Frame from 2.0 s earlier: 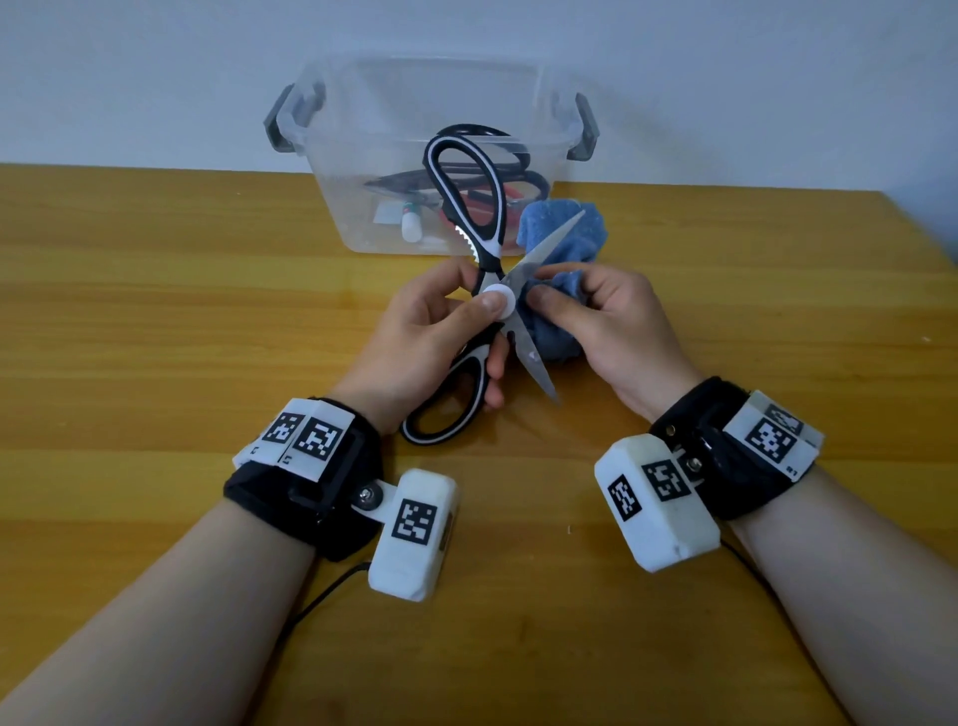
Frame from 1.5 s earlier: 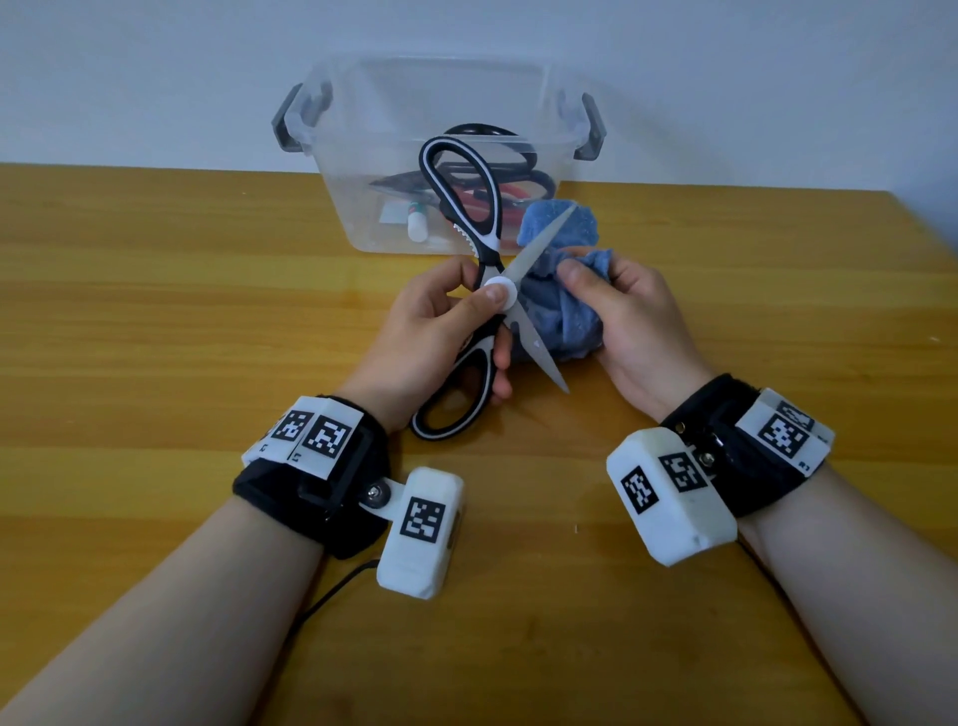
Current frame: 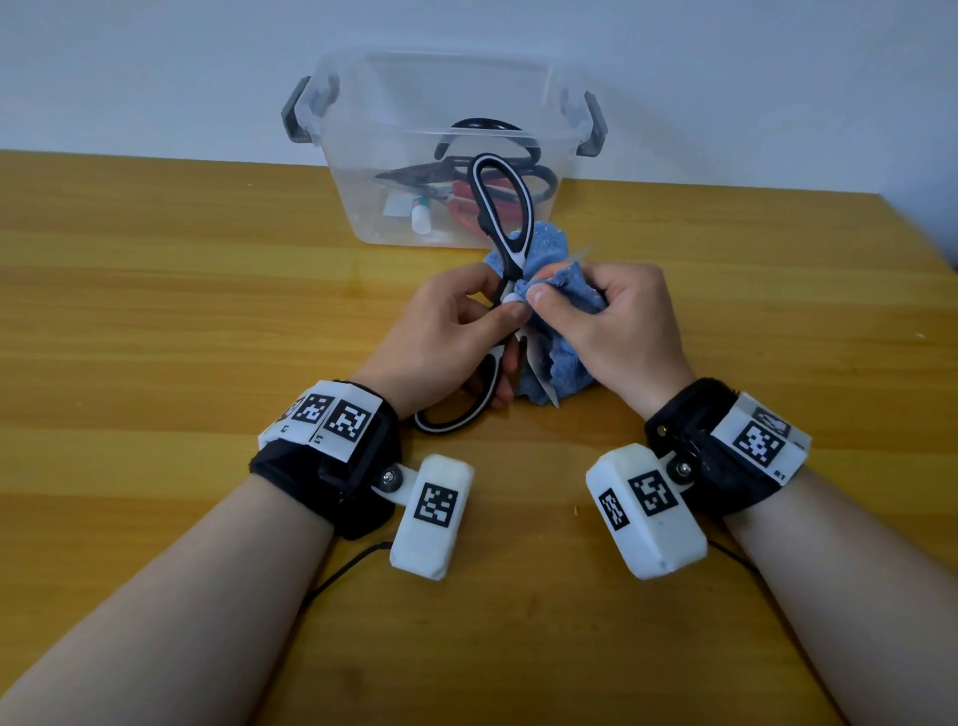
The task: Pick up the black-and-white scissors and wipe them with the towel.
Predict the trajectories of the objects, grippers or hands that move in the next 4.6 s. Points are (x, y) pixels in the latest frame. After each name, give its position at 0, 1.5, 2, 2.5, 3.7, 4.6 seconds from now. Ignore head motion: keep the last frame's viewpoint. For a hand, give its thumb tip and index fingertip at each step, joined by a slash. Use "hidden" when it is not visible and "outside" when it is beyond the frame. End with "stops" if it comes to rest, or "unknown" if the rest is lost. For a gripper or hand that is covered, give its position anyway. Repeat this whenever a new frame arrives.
blue towel: (554, 311) (607, 247) (546, 283) (572, 289) (544, 276) (554, 287)
left hand: (521, 305)/(509, 319) (512, 289)/(488, 304) (517, 299)/(507, 315) (519, 305)/(505, 321) (506, 282)/(497, 300) (516, 305)/(502, 319)
right hand: (540, 284)/(541, 300) (635, 257)/(628, 222) (529, 295)/(520, 282) (577, 256)/(578, 262) (550, 283)/(559, 240) (553, 274)/(549, 254)

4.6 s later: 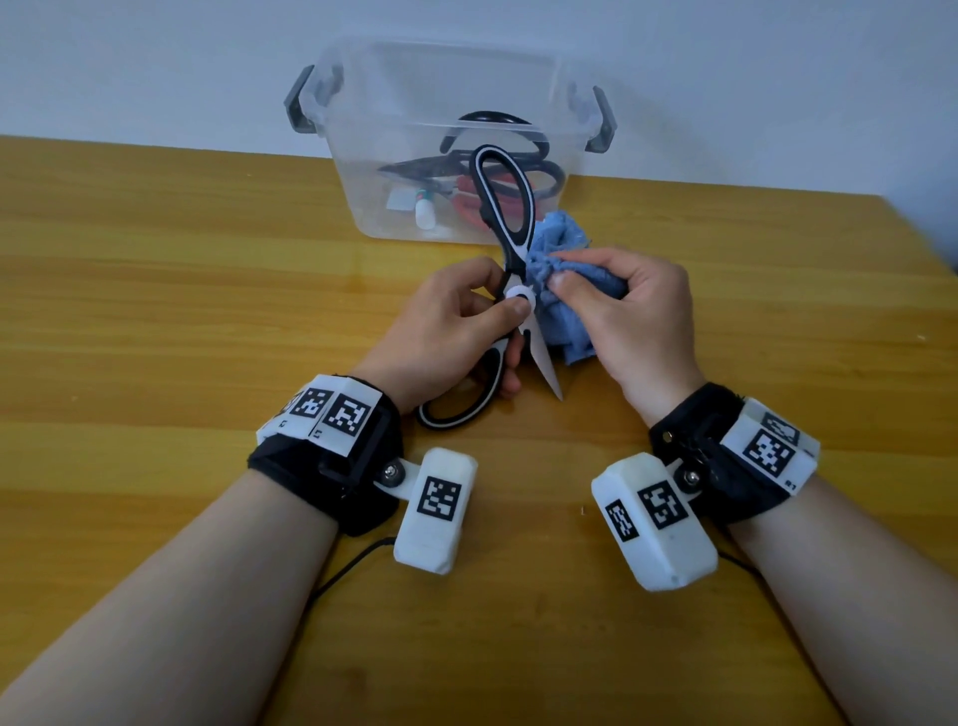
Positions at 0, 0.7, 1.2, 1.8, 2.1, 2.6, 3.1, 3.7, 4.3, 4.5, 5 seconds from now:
black-and-white scissors: (518, 296) (515, 290) (511, 290) (515, 292) (522, 295) (500, 277) (410, 197) outside outside outside (507, 20)
blue towel: (561, 284) (550, 295) (556, 295) (552, 296) (599, 284) (584, 287) (606, 323) (666, 407) (714, 341) (706, 332) (701, 390)
left hand: (523, 302)/(509, 316) (520, 300)/(517, 314) (515, 291)/(518, 311) (521, 300)/(512, 314) (524, 300)/(507, 318) (505, 280)/(498, 298) (421, 195)/(429, 210) outside outside (269, 20)/(328, 26) outside/(544, 102)
right hand: (560, 271)/(558, 252) (541, 290)/(537, 273) (536, 291)/(535, 276) (538, 287)/(535, 278) (639, 233)/(641, 228) (623, 240)/(623, 242) (648, 295)/(642, 303) (561, 153)/(552, 233) (644, 89)/(616, 133) (694, 46)/(671, 65) (672, 167)/(639, 182)

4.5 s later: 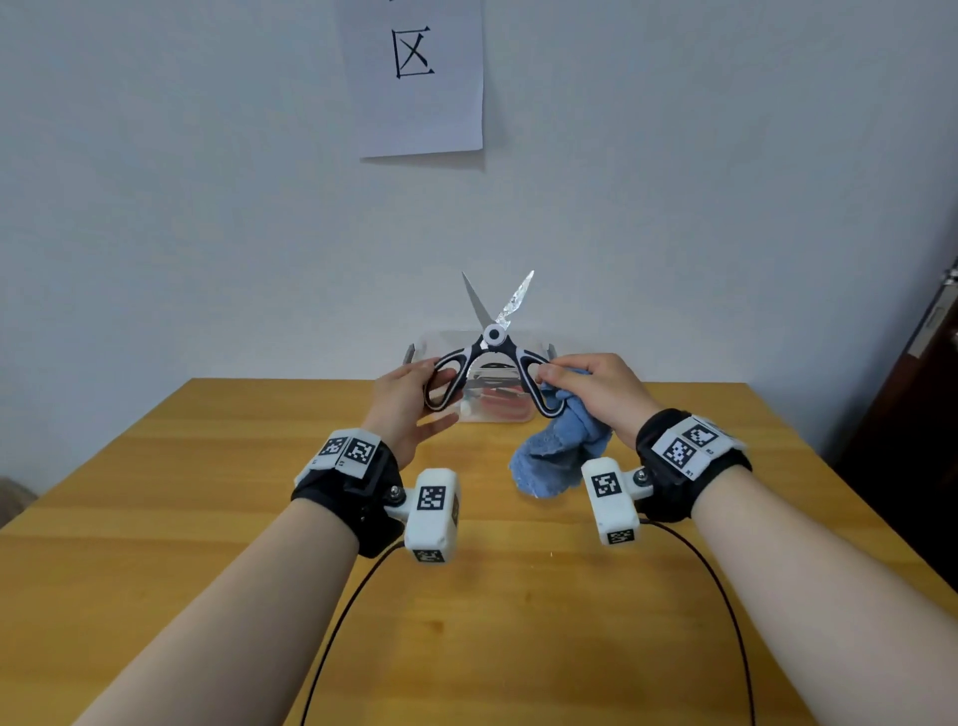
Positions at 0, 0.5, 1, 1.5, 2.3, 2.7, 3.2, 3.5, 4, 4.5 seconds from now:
black-and-white scissors: (494, 337) (492, 366) (506, 406) (515, 440) (526, 445) (527, 446) (528, 447) (527, 447) (526, 445) (523, 440)
blue towel: (561, 443) (566, 464) (596, 399) (557, 424) (550, 414) (547, 423) (551, 422) (544, 423) (551, 422) (558, 404)
left hand: (433, 367)/(445, 363) (498, 362)/(503, 382) (513, 401)/(512, 420) (517, 438)/(514, 454) (526, 445)/(530, 454) (532, 445)/(519, 468) (533, 446)/(521, 468) (531, 445)/(518, 468) (531, 444)/(521, 466) (528, 439)/(518, 460)
right hand: (540, 368)/(535, 373) (541, 396)/(535, 399) (578, 373)/(592, 367) (537, 420)/(548, 415) (528, 435)/(527, 431) (540, 426)/(550, 434) (544, 423)/(558, 433) (533, 429)/(554, 437) (549, 414)/(565, 425) (562, 404)/(565, 403)

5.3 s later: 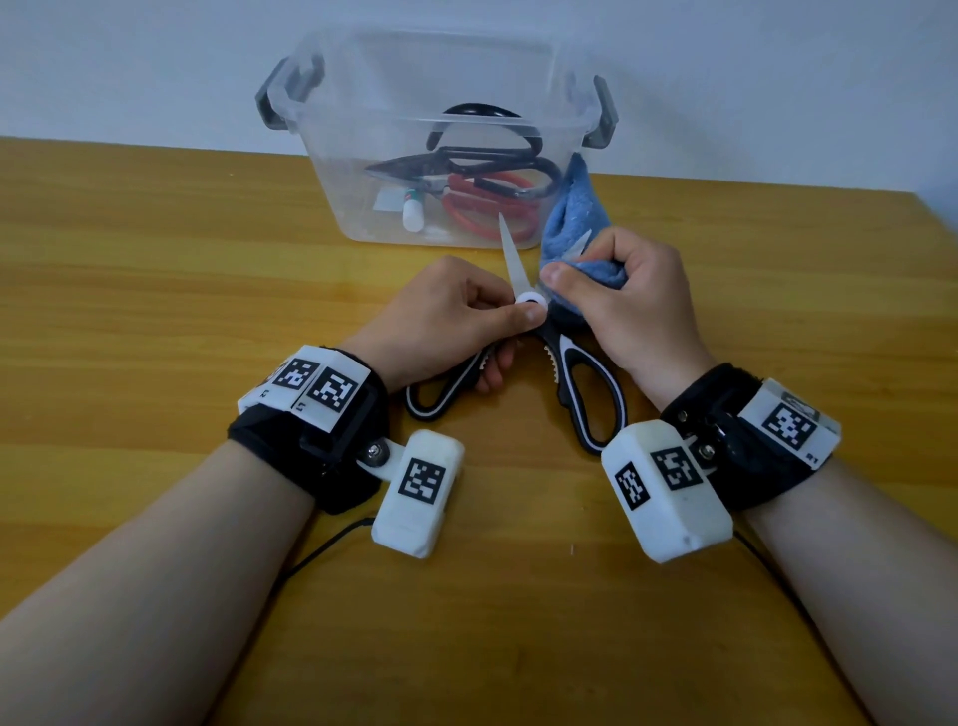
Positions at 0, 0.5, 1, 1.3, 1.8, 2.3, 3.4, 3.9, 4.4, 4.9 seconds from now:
blue towel: (576, 240) (577, 242) (578, 243) (574, 238) (573, 241) (574, 241) (575, 236) (597, 247) stops
right hand: (549, 269)/(581, 286) (550, 265)/(567, 273) (563, 257)/(583, 276) (535, 275)/(557, 291) (545, 268)/(574, 287) (552, 264)/(579, 283) (539, 275)/(561, 285) (603, 216)/(610, 229) (623, 218)/(637, 239) (636, 216)/(649, 243)

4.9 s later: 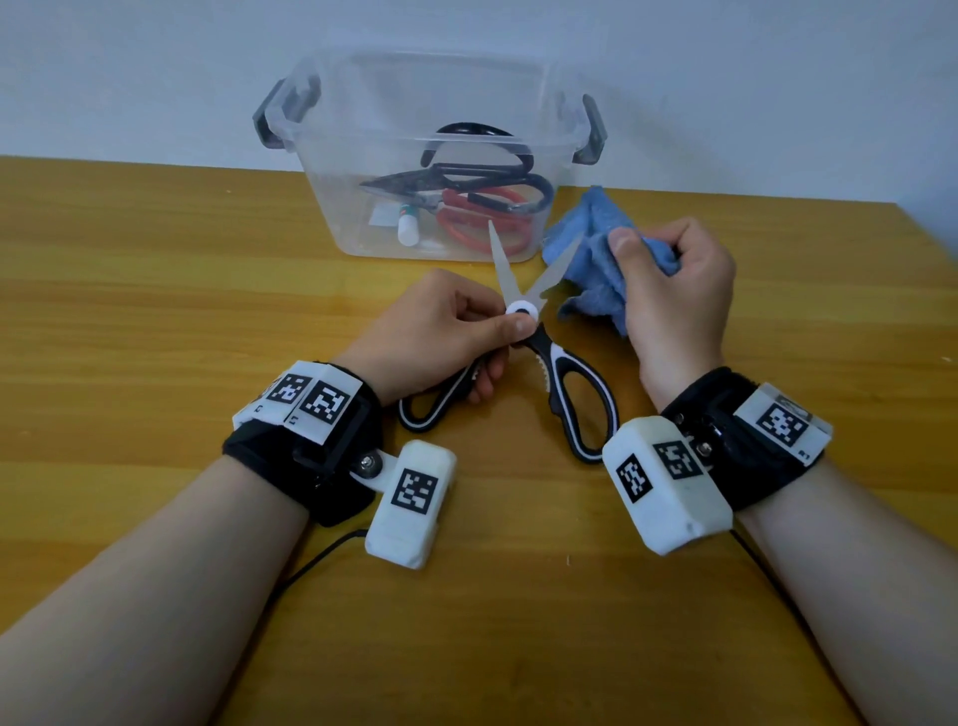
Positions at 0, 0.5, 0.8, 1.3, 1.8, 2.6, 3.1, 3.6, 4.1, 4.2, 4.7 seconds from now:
blue towel: (596, 259) (583, 256) (566, 261) (564, 260) (566, 257) (587, 263) (593, 263) (588, 265) (569, 264) (584, 267) (567, 266)
right hand: (626, 230)/(639, 257) (595, 243)/(618, 268) (539, 279)/(566, 298) (533, 288)/(566, 302) (537, 280)/(569, 301) (600, 235)/(622, 262) (608, 231)/(634, 258) (587, 240)/(619, 270) (550, 272)/(587, 294) (587, 242)/(618, 271) (551, 269)/(590, 287)

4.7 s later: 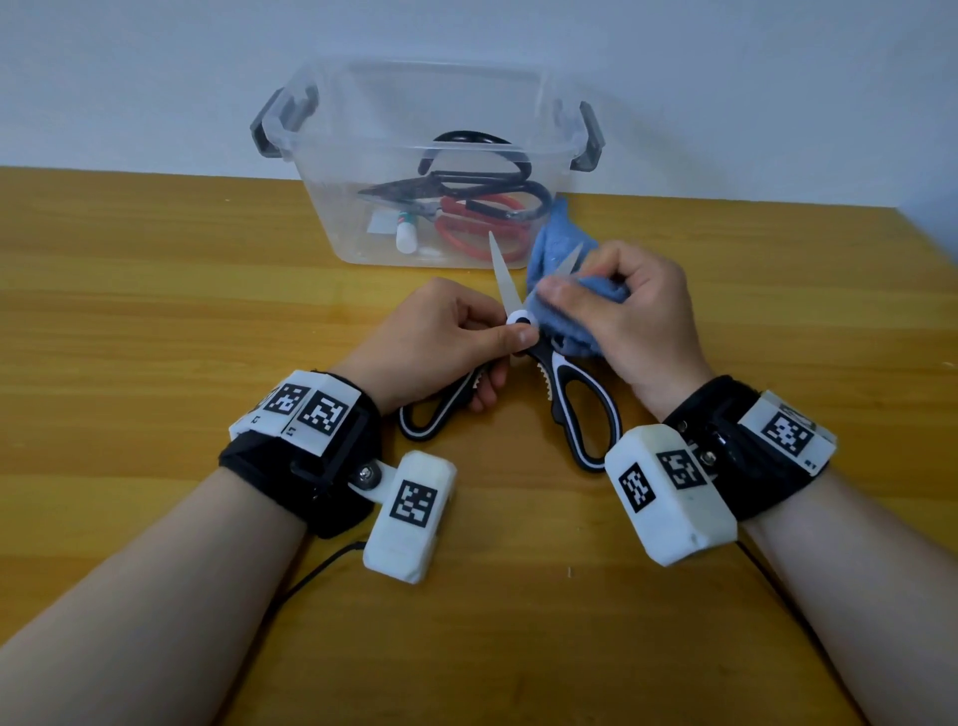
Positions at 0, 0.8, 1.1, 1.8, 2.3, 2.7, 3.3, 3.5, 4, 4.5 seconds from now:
black-and-white scissors: (522, 326) (524, 327) (528, 339) (506, 289) (472, 265) (442, 207) outside outside (409, 11) (397, 93)
blue towel: (566, 272) (573, 274) (583, 268) (586, 270) (591, 280) (601, 327) (672, 376) (688, 401) (727, 415) (729, 203)
left hand: (532, 329)/(509, 362) (531, 330)/(511, 360) (538, 340)/(516, 373) (514, 297)/(502, 329) (476, 253)/(485, 312) (400, 147)/(510, 250) outside/(673, 107) outside/(663, 139) outside/(478, 77) (389, 67)/(430, 167)
right hand: (549, 276)/(589, 294) (557, 266)/(597, 292) (587, 256)/(621, 284) (603, 238)/(623, 268) (613, 247)/(641, 284) (596, 195)/(638, 258) (606, 3)/(633, 136) (598, 46)/(593, 133) (616, 112)/(618, 129) outside/(741, 19)

